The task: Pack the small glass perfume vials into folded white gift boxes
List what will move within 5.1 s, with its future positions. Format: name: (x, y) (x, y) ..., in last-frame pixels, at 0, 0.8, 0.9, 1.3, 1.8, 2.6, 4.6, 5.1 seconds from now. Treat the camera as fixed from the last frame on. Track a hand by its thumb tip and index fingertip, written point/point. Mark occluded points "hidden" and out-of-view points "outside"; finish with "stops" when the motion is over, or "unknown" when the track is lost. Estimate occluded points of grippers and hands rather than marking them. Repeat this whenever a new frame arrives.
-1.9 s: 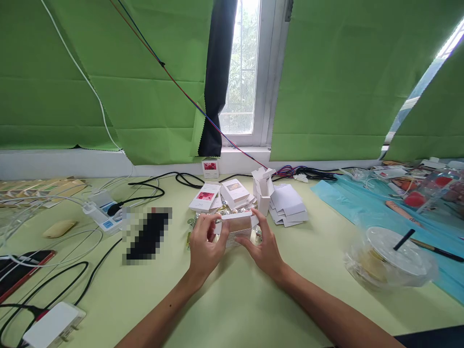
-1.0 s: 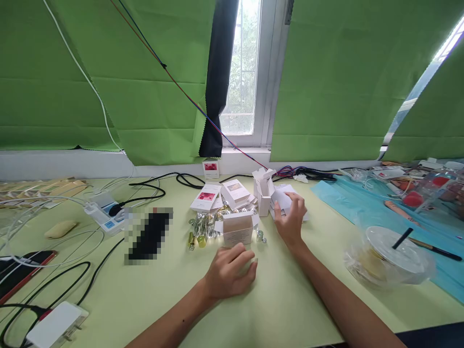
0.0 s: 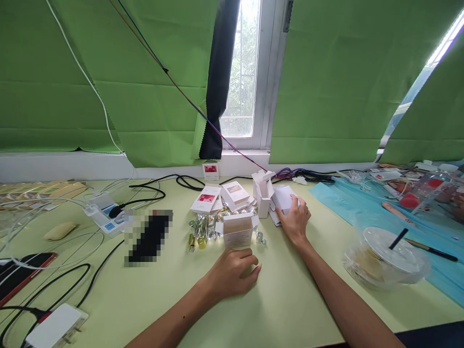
folded white cardboard insert: (283, 198) (287, 192) (289, 190) (285, 193) (265, 213) (251, 224) (234, 234) (242, 226)
left hand: (255, 266)/(254, 274) (255, 265)/(253, 274) (254, 265)/(252, 275) (256, 262)/(256, 267) (248, 251)/(251, 237) (251, 257)/(243, 247) (242, 252)/(235, 226) (241, 254)/(236, 243)
right hand: (279, 205)/(290, 196) (282, 199)/(295, 193) (283, 198)/(298, 192) (283, 210)/(297, 196) (272, 234)/(280, 211) (262, 248)/(272, 220) (255, 269)/(241, 226) (277, 238)/(257, 242)

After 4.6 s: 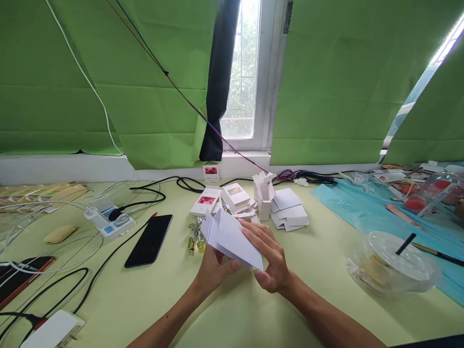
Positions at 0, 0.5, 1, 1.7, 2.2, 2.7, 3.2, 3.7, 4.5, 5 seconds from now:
folded white cardboard insert: (233, 239) (243, 230) (249, 226) (248, 224) (245, 223) (245, 223) (246, 223) (243, 222) (237, 233) (235, 237)
left hand: (242, 258)/(235, 230) (242, 259)/(237, 247) (240, 260)/(235, 249) (234, 254)/(231, 246) (225, 248)/(231, 239) (226, 247)/(229, 240) (228, 246)/(230, 240) (227, 248)/(231, 239) (236, 252)/(233, 241) (236, 258)/(232, 237)
right hand: (256, 276)/(241, 230) (279, 243)/(258, 247) (284, 228)/(283, 248) (286, 219)/(274, 238) (281, 221)/(263, 241) (281, 222)/(262, 246) (281, 224)/(262, 240) (276, 227)/(265, 249) (254, 260)/(243, 225) (245, 270)/(240, 225)

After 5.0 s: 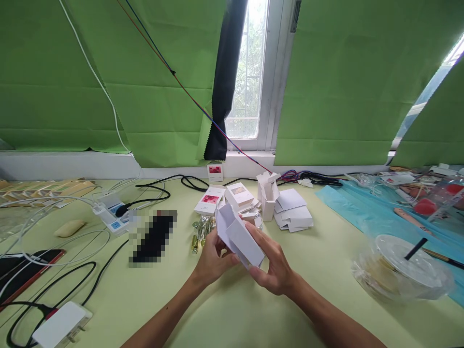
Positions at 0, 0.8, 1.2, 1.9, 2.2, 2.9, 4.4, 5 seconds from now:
left hand: (241, 256)/(236, 236) (241, 257)/(237, 232) (242, 257)/(237, 232) (242, 254)/(236, 234) (241, 254)/(236, 231) (242, 252)/(237, 230) (226, 235)/(233, 234) (227, 235)/(237, 237)
right hand: (249, 269)/(245, 224) (247, 269)/(244, 226) (247, 269)/(243, 226) (247, 268)/(243, 226) (247, 268)/(243, 226) (245, 268)/(244, 226) (247, 253)/(249, 228) (249, 251)/(247, 231)

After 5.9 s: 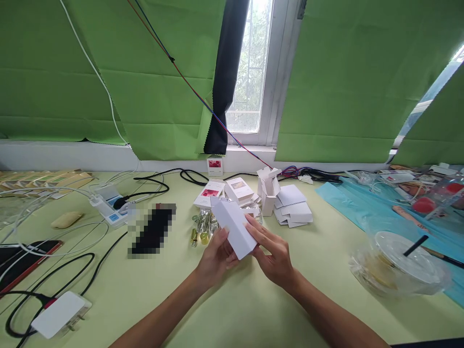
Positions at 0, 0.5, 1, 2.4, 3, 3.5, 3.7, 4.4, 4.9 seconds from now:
left hand: (226, 227)/(239, 228) (227, 227)/(240, 227) (228, 226)/(243, 224) (230, 227)/(243, 227) (230, 224)/(245, 231) (230, 222)/(248, 225) (230, 221)/(247, 226) stops

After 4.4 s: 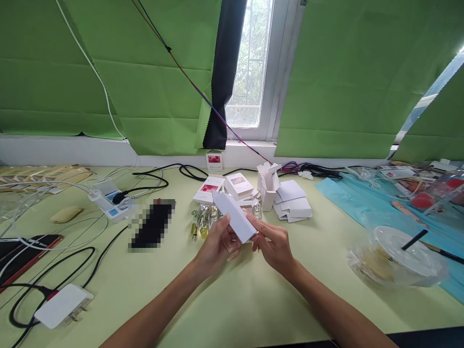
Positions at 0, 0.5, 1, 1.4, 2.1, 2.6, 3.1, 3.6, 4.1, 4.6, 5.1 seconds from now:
folded white cardboard insert: (235, 216) (235, 215) (236, 214) (236, 214) (236, 214) (236, 214) (237, 216) (245, 221) stops
left hand: (229, 215)/(246, 220) (231, 214)/(244, 226) (229, 211)/(242, 226) (228, 211)/(243, 224) (228, 212)/(243, 223) (229, 212)/(245, 217) (232, 214)/(244, 224) (242, 221)/(246, 226) (242, 227)/(247, 230) (247, 229)/(250, 224) (248, 229)/(248, 222)
right hand: (256, 232)/(246, 217) (255, 231)/(246, 216) (253, 231)/(245, 216) (254, 231)/(246, 214) (253, 232)/(246, 215) (252, 233)/(247, 214) (240, 248)/(246, 216) (244, 241)/(252, 214) stops

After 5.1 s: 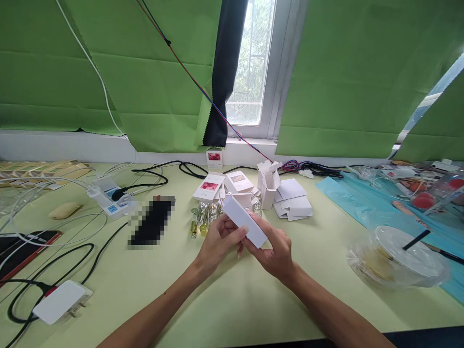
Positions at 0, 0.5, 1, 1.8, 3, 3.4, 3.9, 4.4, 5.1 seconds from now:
folded white cardboard insert: (244, 221) (242, 219) (237, 215) (236, 215) (240, 215) (244, 214) (245, 215) (242, 215) (239, 218)
left hand: (247, 227)/(248, 221) (243, 223)/(247, 222) (235, 216)/(245, 223) (234, 214)/(248, 223) (236, 216)/(249, 226) (237, 220)/(249, 228) (239, 221)/(249, 227) (237, 219)/(250, 227) (231, 219)/(249, 226)
right hand: (245, 238)/(251, 216) (245, 249)/(252, 215) (250, 240)/(253, 215) (259, 239)/(251, 214) (264, 232)/(252, 213) (268, 229)/(256, 213) (268, 227)/(256, 215) (263, 233)/(253, 215) (260, 239)/(255, 219)

